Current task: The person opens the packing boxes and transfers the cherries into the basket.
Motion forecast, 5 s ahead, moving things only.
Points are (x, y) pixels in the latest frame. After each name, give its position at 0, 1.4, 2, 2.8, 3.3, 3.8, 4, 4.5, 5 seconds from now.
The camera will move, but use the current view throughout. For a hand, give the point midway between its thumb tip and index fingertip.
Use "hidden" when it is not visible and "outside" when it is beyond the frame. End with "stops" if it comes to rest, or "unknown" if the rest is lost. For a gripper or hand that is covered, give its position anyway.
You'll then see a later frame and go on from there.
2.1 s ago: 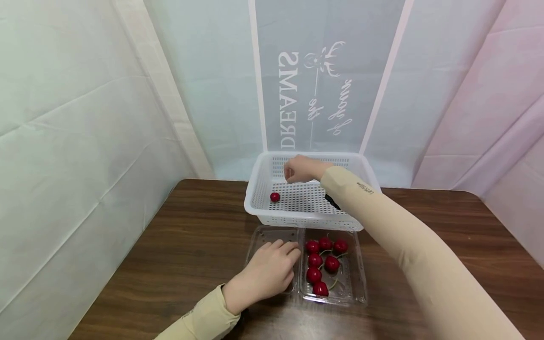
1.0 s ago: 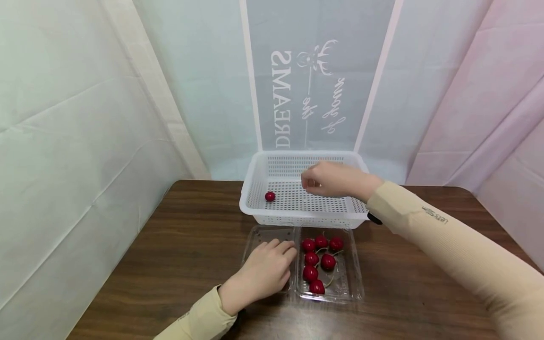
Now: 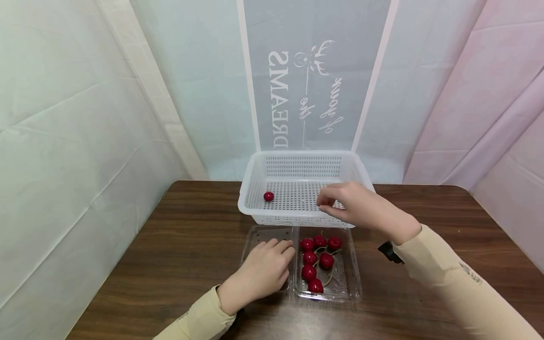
red cherry: (326, 262) (326, 262) (326, 262) (325, 259) (325, 259) (325, 260) (325, 259) (329, 254) (330, 250)
right hand: (325, 211) (327, 241) (331, 255) (329, 263) (327, 264) (327, 264) (328, 263) (331, 258) (331, 254)

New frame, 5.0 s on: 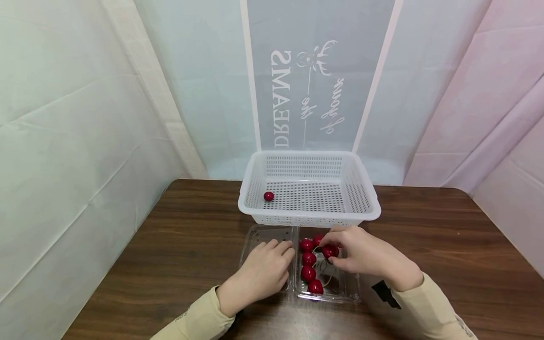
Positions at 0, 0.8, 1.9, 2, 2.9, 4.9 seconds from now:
red cherry: (330, 251) (328, 235) (318, 206) (316, 201) (309, 187) (285, 180)
right hand: (330, 255) (329, 240) (319, 210) (317, 205) (311, 192) (289, 184)

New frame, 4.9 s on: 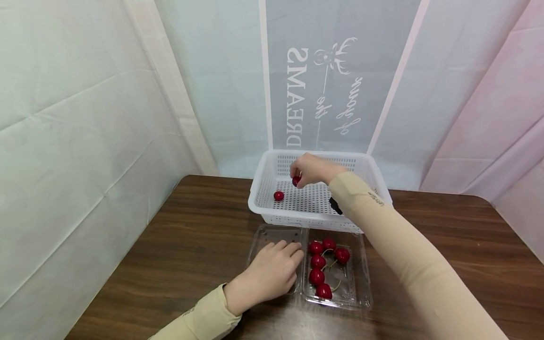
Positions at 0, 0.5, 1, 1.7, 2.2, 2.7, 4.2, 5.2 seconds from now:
red cherry: (297, 180) (294, 183) (292, 188) (289, 193) stops
right hand: (301, 185) (298, 188) (296, 192) (293, 196) (292, 198) (292, 199) (296, 185) (304, 188)

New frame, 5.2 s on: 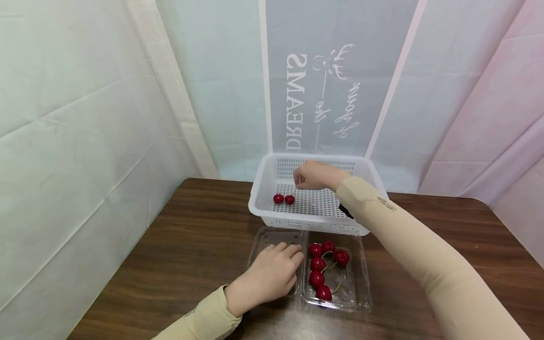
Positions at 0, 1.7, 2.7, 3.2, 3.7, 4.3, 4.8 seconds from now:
right hand: (303, 190) (328, 203) (339, 224) (332, 242) (329, 258) (324, 275) (320, 282)

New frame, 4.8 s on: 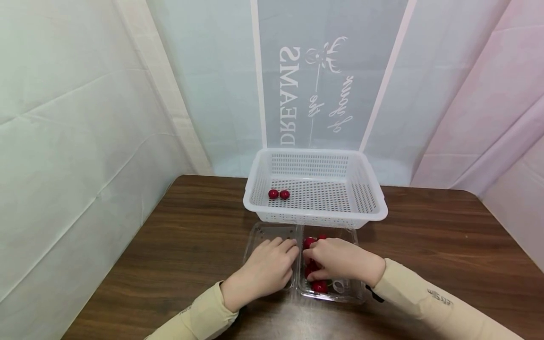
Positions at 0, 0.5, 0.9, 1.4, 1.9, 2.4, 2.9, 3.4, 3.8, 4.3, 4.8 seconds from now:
red cherry: (312, 269) (313, 270) (314, 270) (315, 270) (315, 270) (317, 271) (319, 269) (321, 264) (322, 255) (326, 243) (329, 231)
right hand: (314, 276) (316, 275) (317, 275) (317, 278) (320, 276) (322, 275) (325, 272) (327, 267) (330, 261) (333, 248) (335, 236)

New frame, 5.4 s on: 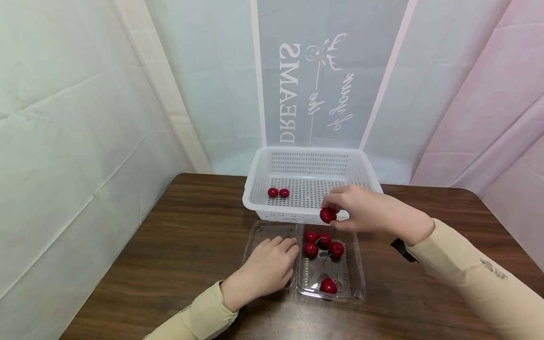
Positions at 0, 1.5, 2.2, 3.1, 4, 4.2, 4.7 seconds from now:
red cherry: (328, 214) (318, 187) (312, 178) (302, 178) (301, 182) (300, 183) (295, 186)
right hand: (334, 219) (325, 190) (319, 182) (307, 180) (306, 185) (306, 186) (302, 188)

